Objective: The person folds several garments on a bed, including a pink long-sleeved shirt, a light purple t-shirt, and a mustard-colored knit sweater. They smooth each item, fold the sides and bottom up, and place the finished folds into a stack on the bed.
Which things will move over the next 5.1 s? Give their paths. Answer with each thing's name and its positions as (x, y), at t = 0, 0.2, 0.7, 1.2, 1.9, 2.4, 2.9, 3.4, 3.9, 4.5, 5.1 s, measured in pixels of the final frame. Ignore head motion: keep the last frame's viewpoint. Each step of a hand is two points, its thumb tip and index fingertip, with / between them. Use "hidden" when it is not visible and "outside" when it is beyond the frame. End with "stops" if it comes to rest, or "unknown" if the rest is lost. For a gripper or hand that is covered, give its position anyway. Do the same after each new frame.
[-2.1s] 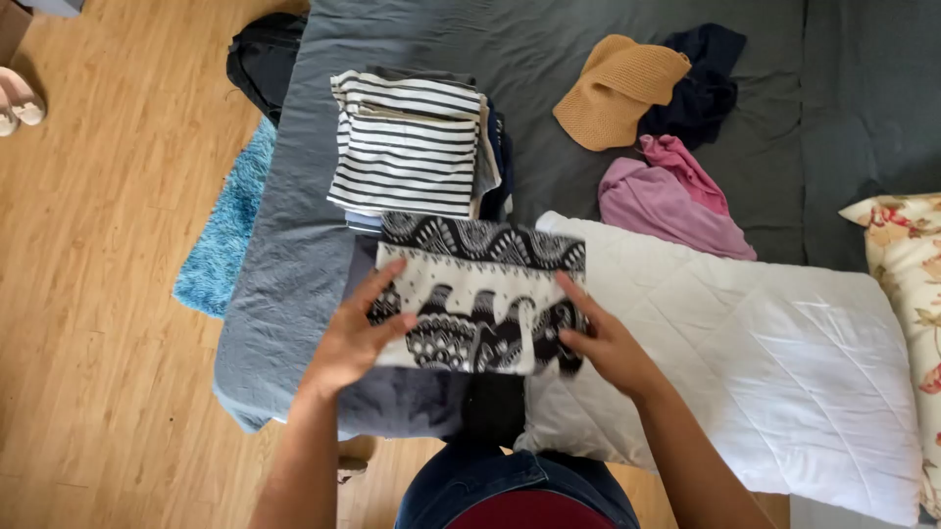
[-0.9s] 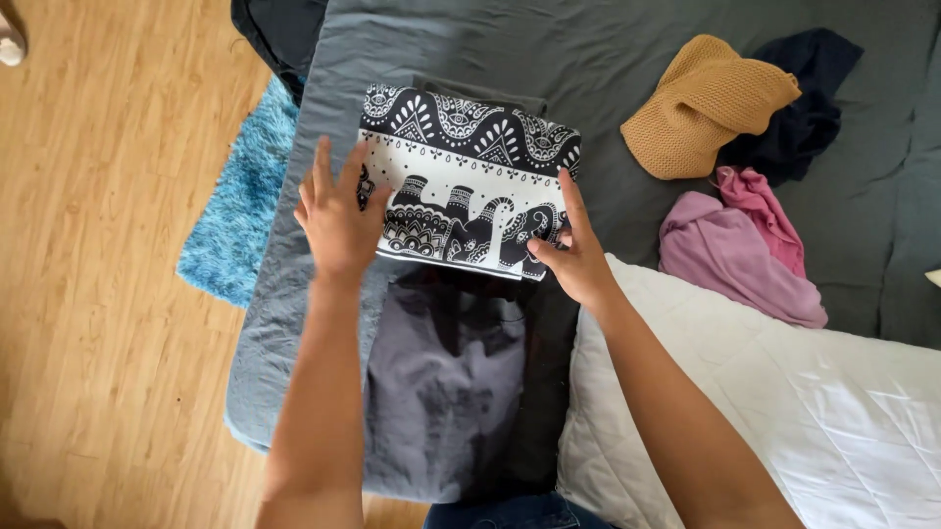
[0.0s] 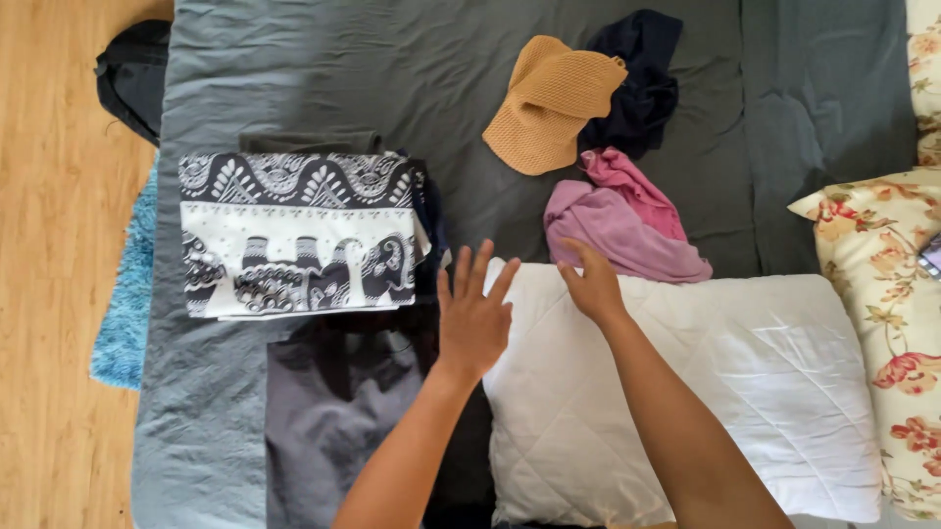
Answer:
pink buttoned shirt: (635, 187) (635, 187) (635, 187) (622, 159) (861, 201) outside outside outside outside outside outside
left hand: (507, 305)/(509, 259) (556, 292)/(546, 255) (562, 290)/(551, 266) (563, 284)/(552, 262) (747, 264)/(700, 184) (715, 334)/(756, 323) outside outside outside outside outside
right hand: (560, 264)/(565, 240) (585, 238)/(590, 223) (607, 191)/(638, 169) (612, 183)/(614, 180) (935, 239)/(917, 229) outside outside outside outside outside outside

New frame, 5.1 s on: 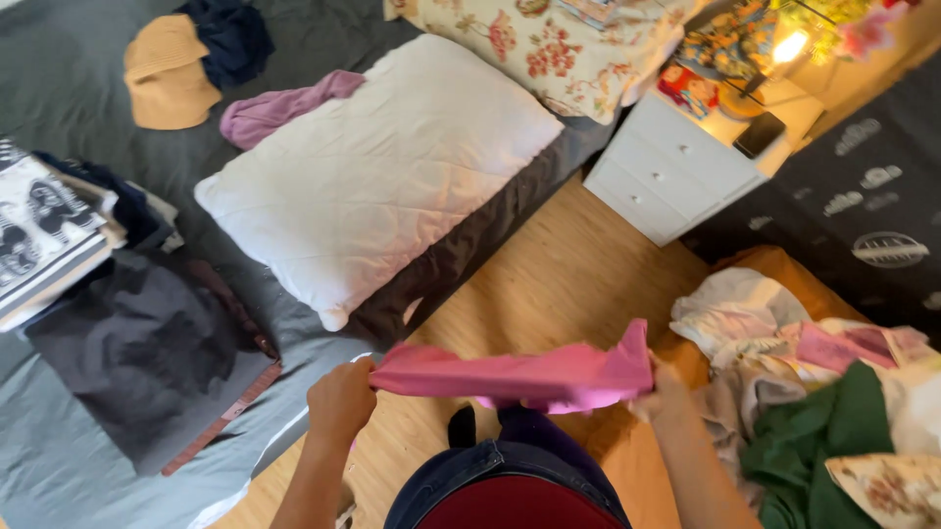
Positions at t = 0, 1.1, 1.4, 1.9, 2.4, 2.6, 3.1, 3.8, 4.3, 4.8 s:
pink buttoned shirt: (515, 376) outside (391, 108) (432, 203) (423, 186) (423, 186) (423, 186) (424, 179) (415, 173) (394, 159)
left hand: (367, 378)/(371, 367) (62, 8)/outside (293, 225)/(284, 198) (402, 347)/(388, 340) (388, 240)/(365, 226) (393, 209)/(368, 193) (271, 204)/(254, 212) (305, 158)/(298, 155) (273, 162)/(257, 163) (289, 184)/(268, 181)
right hand: (648, 349)/(628, 347) outside (606, 36)/(591, 45) (593, 174)/(610, 168) (493, 184)/(487, 154) (435, 192)/(426, 165) (401, 168)/(391, 148) (389, 133)/(387, 113) (388, 120)/(386, 106) (375, 148)/(366, 129)

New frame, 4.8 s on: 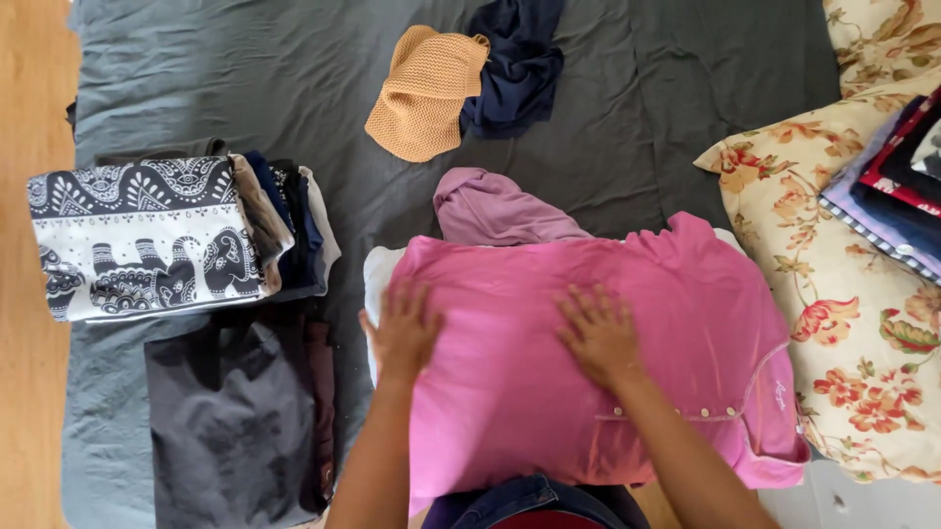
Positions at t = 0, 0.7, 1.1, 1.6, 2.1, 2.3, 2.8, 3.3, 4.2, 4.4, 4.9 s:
pink buttoned shirt: (566, 360) (547, 370) (552, 373) (553, 374) (586, 423) (602, 489) outside outside (703, 374) (593, 333) (552, 342)
left hand: (444, 311)/(424, 281) (388, 331)/(350, 341) (379, 357)/(349, 369) (367, 355)/(349, 368) (377, 398)/(381, 386) (346, 466)/(353, 454) outside outside outside (308, 499)/(302, 488) (379, 485)/(331, 473)
right hand: (554, 332)/(558, 294) (744, 320)/(761, 307) (727, 313)/(727, 315) (757, 319)/(755, 325) (837, 390)/(852, 391) outside outside outside outside outside/(937, 420) (784, 427)/(801, 405)

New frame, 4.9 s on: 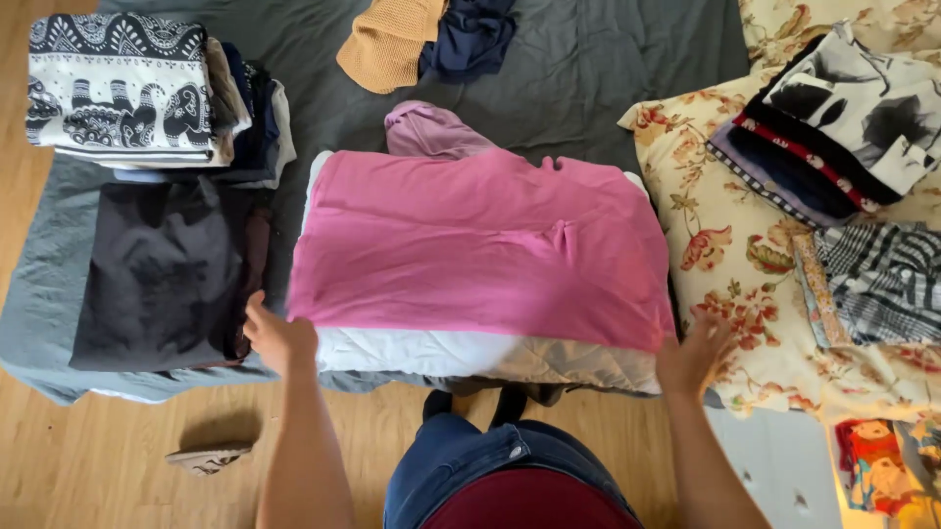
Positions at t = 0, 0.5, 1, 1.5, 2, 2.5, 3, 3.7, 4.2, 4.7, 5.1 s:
pink buttoned shirt: (485, 247) (494, 255) (494, 255) (494, 255) (486, 254) (467, 260) (478, 255) (503, 249) (496, 254) (473, 260) (475, 263)
left hand: (302, 320)/(262, 295) (442, 317)/(435, 277) (460, 292)/(469, 256) (345, 211)/(337, 202) (338, 203)/(331, 183) (539, 253)/(539, 240) (547, 246)/(545, 239) (586, 258)/(578, 239) (597, 291)/(583, 251) (510, 235)/(491, 205) (465, 201)/(453, 177)
right hand: (673, 337)/(687, 314) (547, 306)/(560, 268) (464, 285)/(471, 248) (509, 247)/(518, 225) (573, 229)/(579, 225) (612, 241)/(627, 231) (628, 227)/(635, 226) (643, 292)/(641, 290) (649, 271)/(655, 277) (643, 220)/(643, 227) (652, 233)/(661, 240)

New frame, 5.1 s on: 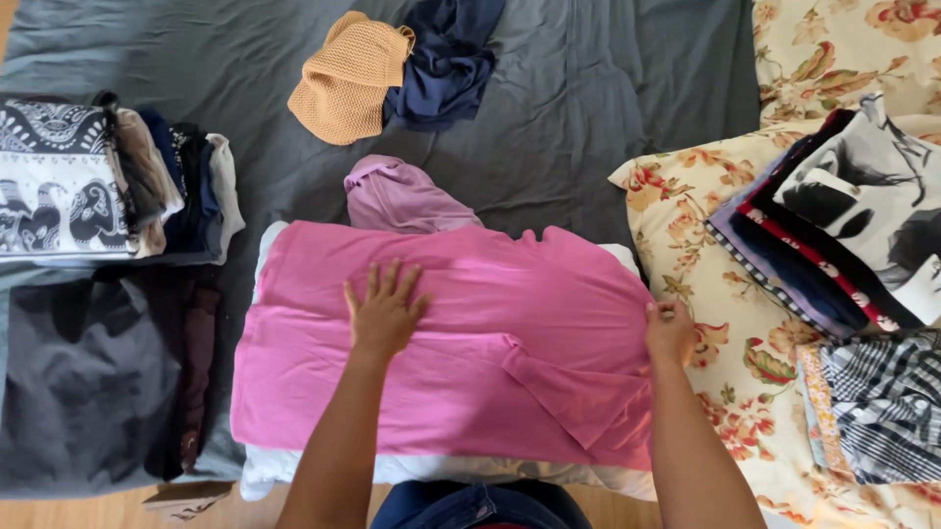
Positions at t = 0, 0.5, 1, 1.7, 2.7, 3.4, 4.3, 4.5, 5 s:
pink buttoned shirt: (448, 345) (469, 347) (464, 350) (443, 350) (450, 369) (450, 360) (454, 350) (442, 348) (432, 352)
left hand: (430, 298)/(416, 264) (375, 246)/(369, 235) (330, 249)/(339, 244) (260, 284)/(252, 278) (239, 374)/(251, 357) (532, 394)/(527, 378) (553, 409)/(567, 399) (614, 438)/(624, 399) (618, 430)/(622, 405)
right hand: (648, 305)/(658, 311) (585, 252)/(603, 241) (587, 250)/(600, 250) (635, 296)/(634, 295) (611, 398)/(607, 390) (606, 396)/(607, 385) (663, 312)/(651, 324) (664, 293)/(656, 319) (649, 297)/(643, 301)

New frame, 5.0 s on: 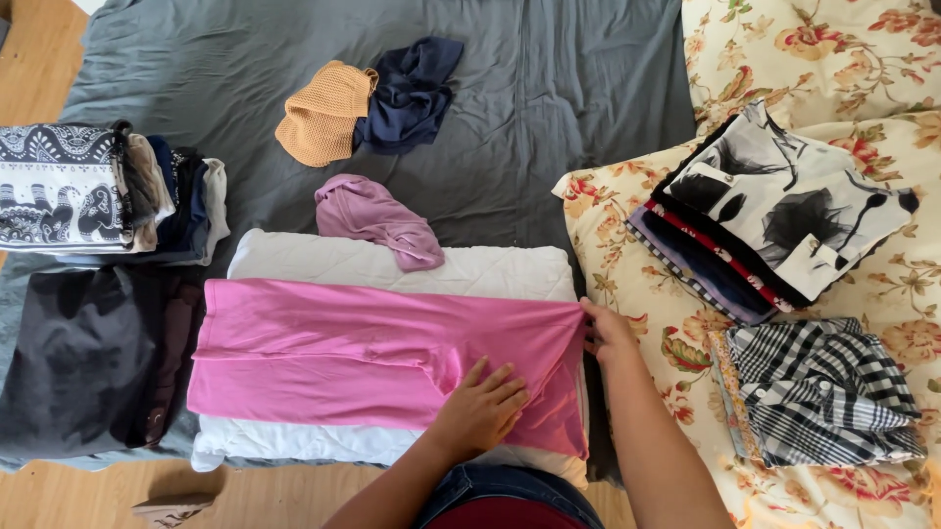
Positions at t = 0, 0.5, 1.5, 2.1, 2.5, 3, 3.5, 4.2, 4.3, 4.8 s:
pink buttoned shirt: (391, 360) (394, 347) (394, 347) (436, 352) (442, 352) (453, 361) (472, 356) (481, 357) (482, 357) (467, 353)
left hand: (519, 415)/(526, 392) (449, 382)/(466, 370) (309, 361)/(305, 357) (235, 335)/(215, 341) (235, 334)/(249, 339) (292, 365)/(301, 312) (293, 370)/(311, 328) (342, 284)/(348, 270) (347, 288)/(346, 272) (325, 292)/(310, 282)
right hand: (580, 299)/(580, 305) (551, 330)/(560, 326) (415, 405)/(412, 374) (341, 403)/(348, 358) (323, 398)/(330, 357) (402, 352)/(387, 336) (392, 369)/(418, 338) (365, 346)/(382, 313) (345, 344)/(356, 307) (346, 345)/(369, 308)

